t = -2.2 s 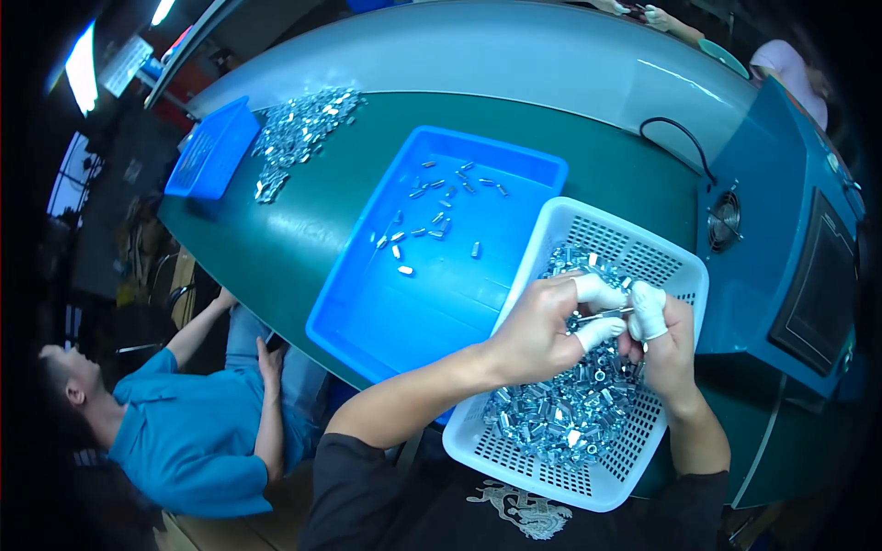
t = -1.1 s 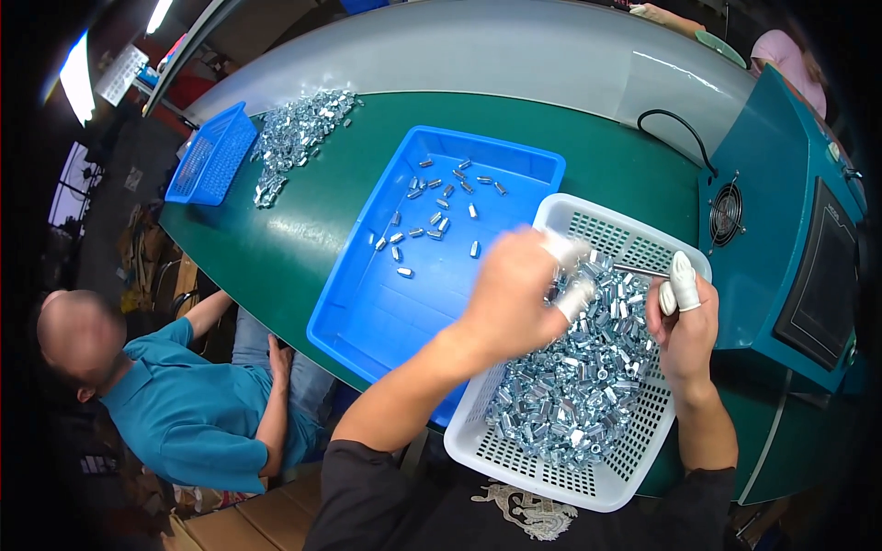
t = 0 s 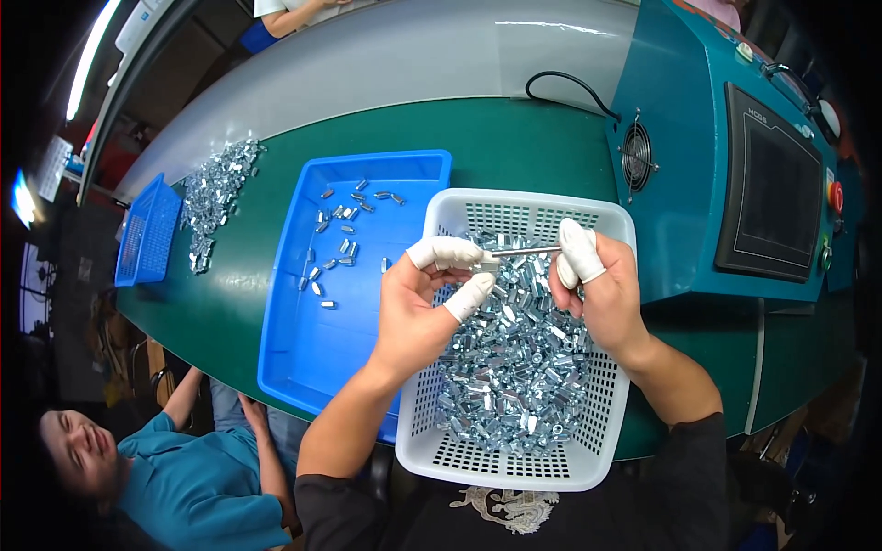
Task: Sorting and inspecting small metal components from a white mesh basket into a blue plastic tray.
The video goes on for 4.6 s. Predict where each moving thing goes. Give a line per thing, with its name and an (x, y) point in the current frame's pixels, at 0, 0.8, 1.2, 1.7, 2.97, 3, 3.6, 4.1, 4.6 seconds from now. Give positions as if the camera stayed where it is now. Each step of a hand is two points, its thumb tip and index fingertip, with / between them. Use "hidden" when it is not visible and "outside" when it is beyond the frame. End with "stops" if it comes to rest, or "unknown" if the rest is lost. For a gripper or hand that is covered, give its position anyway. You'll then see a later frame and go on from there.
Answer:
thin steel gauge rod: (531, 251) (509, 284) (521, 282) (547, 251) (541, 255) (540, 256) (521, 268) (516, 295) (522, 285)
small silver metal sleeve: (488, 258) (503, 286) (513, 284) hidden hidden hidden hidden hidden hidden
small silver metal sleeve: hidden hidden hidden hidden hidden hidden (486, 274) (520, 293) (523, 283)
left hand: (485, 284)/(482, 259) (511, 296)/(507, 269) (511, 297)/(507, 281) (466, 274)/(465, 248) (518, 316)/(505, 303) (510, 311)/(498, 297) (478, 286)/(484, 258) (515, 309)/(514, 287) (510, 288)/(513, 287)
right hand: (572, 228)/(564, 281) (537, 264)/(542, 310) (551, 258)/(555, 303) (588, 230)/(568, 269) (584, 231)/(570, 272) (583, 231)/(566, 271) (560, 242)/(553, 291) (540, 267)/(544, 311) (538, 268)/(551, 312)

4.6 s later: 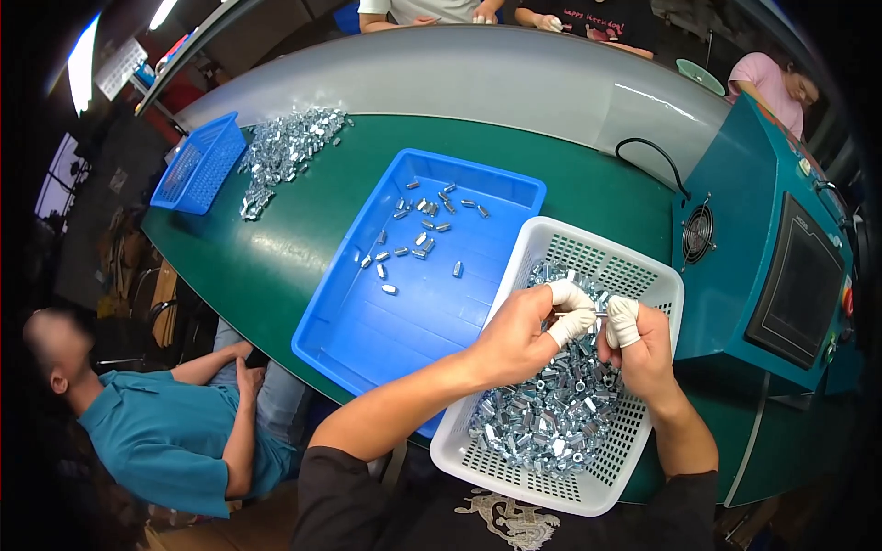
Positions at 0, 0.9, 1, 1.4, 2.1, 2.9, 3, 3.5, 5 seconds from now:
thin steel gauge rod: (595, 315) (611, 300) (608, 304) (621, 296) (638, 293) (613, 285) (620, 287) (605, 297) (613, 299)
small silver metal sleeve: hidden hidden hidden hidden hidden hidden hidden (469, 288) (608, 296)
left hand: (588, 315)/(587, 316) (453, 355)/(440, 351) (454, 355)/(445, 342) (449, 281)/(437, 267) (565, 360)/(560, 351) (553, 349)/(556, 341) (564, 351)/(565, 341) (473, 300)/(471, 271) (601, 312)/(584, 321)
right hand: (614, 305)/(611, 345) (649, 287)/(628, 318) (649, 287)/(625, 319) (660, 282)/(636, 311) (661, 286)/(638, 301) (649, 287)/(633, 309) (650, 291)/(635, 313) (643, 295)/(626, 324) (638, 287)/(620, 310)

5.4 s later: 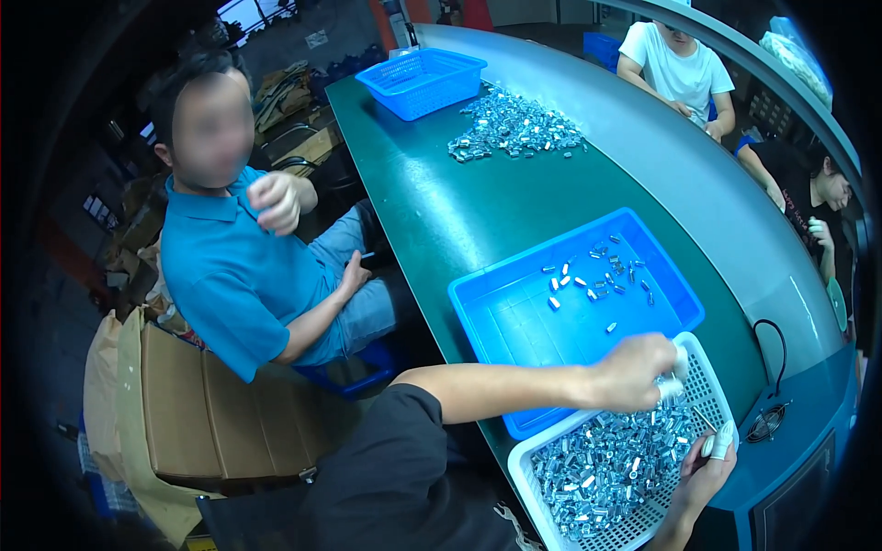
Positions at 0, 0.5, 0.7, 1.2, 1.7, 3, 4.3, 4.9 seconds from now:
small silver metal sleeve: (668, 370) (631, 310) stops
small silver metal sleeve: hidden hidden hidden hidden (688, 397) (690, 418) hidden hidden
left hand: (674, 387)/(674, 377) (631, 454)/(632, 449) (635, 464)/(637, 455) (630, 457)/(634, 456) (685, 416)/(691, 400) (687, 423)/(697, 414) (658, 403)/(670, 382) (644, 450)/(648, 440)

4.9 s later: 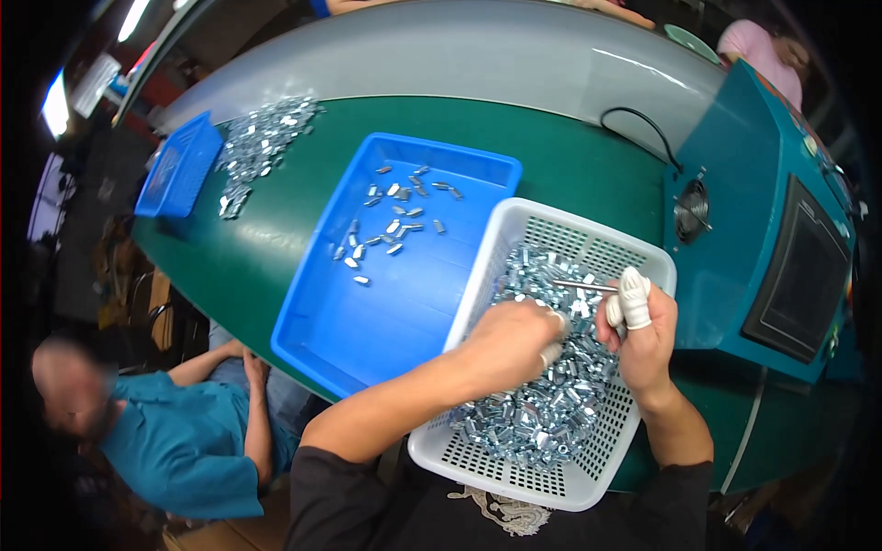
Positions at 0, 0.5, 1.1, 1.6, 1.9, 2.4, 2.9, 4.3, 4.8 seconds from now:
thin steel gauge rod: (586, 285) (588, 271) (561, 305) (573, 309) (578, 291) (605, 270) (606, 271) (626, 277) (597, 265)
small silver metal sleeve: hidden (546, 266) (565, 305) (559, 308) (577, 293) hidden hidden hidden hidden
left hand: (557, 345)/(552, 332) (540, 281)/(541, 255) (550, 307)/(552, 291) (543, 294)/(553, 320) (561, 300)/(563, 283) (552, 344)/(543, 315) (564, 362)/(548, 344) (573, 330)/(575, 316) (551, 279)/(554, 259)
right hand: (633, 275)/(605, 301) (633, 267)/(611, 300) (595, 294)/(589, 329) (591, 302)/(584, 332) (606, 272)/(595, 319) (642, 255)/(618, 299) (647, 263)/(619, 283) (656, 246)/(627, 270) (640, 258)/(609, 287)

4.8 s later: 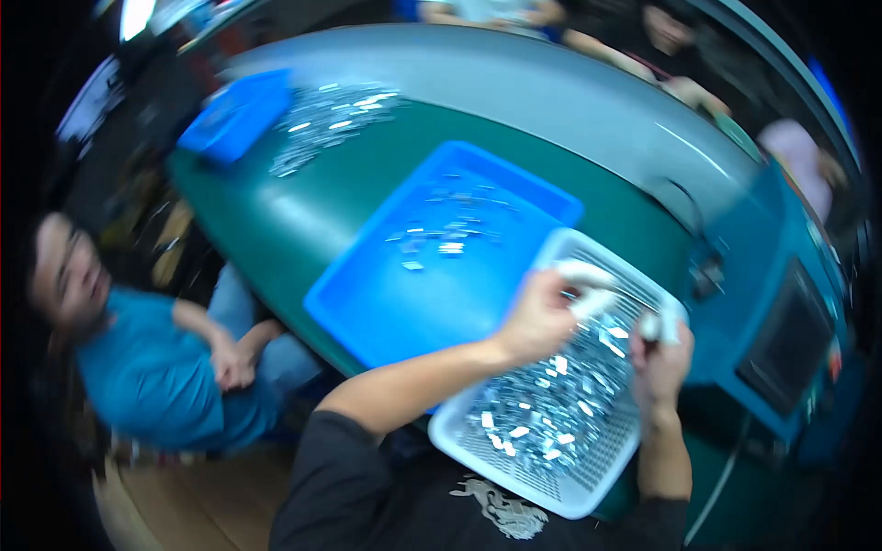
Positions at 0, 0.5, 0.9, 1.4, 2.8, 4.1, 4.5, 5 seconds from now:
thin steel gauge rod: (638, 303) (625, 314) (615, 318) (612, 325) (635, 303) (632, 307) (624, 314) (607, 333)
small silver metal sleeve: hidden (591, 303) (588, 310) (592, 322) (539, 264) hidden hidden hidden
small silver metal sleeve: hidden hidden hidden hidden hidden hidden (593, 296) (616, 333)
left hand: (610, 300)/(613, 287) (597, 316)/(604, 296) (595, 323)/(599, 299) (600, 340)/(605, 315) (543, 282)/(551, 255) (588, 355)/(597, 342) (592, 305)/(598, 279) (603, 337)/(607, 321)
right hand: (672, 304)/(643, 323) (662, 313)/(638, 344) (644, 317)/(626, 350) (640, 317)/(621, 347) (671, 303)/(647, 343) (670, 307)/(644, 339) (661, 311)/(641, 343) (644, 321)/(629, 352)

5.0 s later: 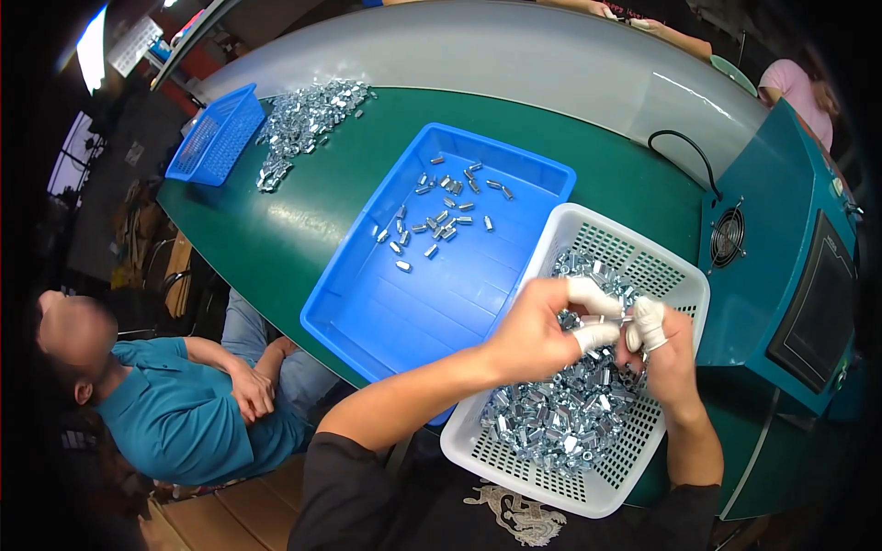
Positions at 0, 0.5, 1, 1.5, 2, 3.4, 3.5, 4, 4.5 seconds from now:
thin steel gauge rod: (613, 318) (629, 317) (644, 290) (659, 287) (654, 292) (631, 316) (633, 314) (620, 320) (628, 311)
small silver metal sleeve: hidden hidden hidden hidden hidden (598, 318) (605, 312) (629, 320) (635, 315)
left hand: (609, 325)/(612, 306) (612, 313)/(611, 330) (514, 297)/(510, 248) (603, 401)/(600, 392) (613, 384)/(615, 374) (607, 336)/(611, 311) (611, 330)/(613, 307) (628, 335)/(632, 318) (631, 323)/(632, 327)
right hand: (655, 300)/(641, 336) (653, 308)/(639, 347) (686, 284)/(659, 315) (698, 290)/(668, 300) (701, 294)/(669, 309) (664, 299)/(645, 332) (664, 304)/(643, 333) (651, 304)/(636, 340) (664, 308)/(639, 328)

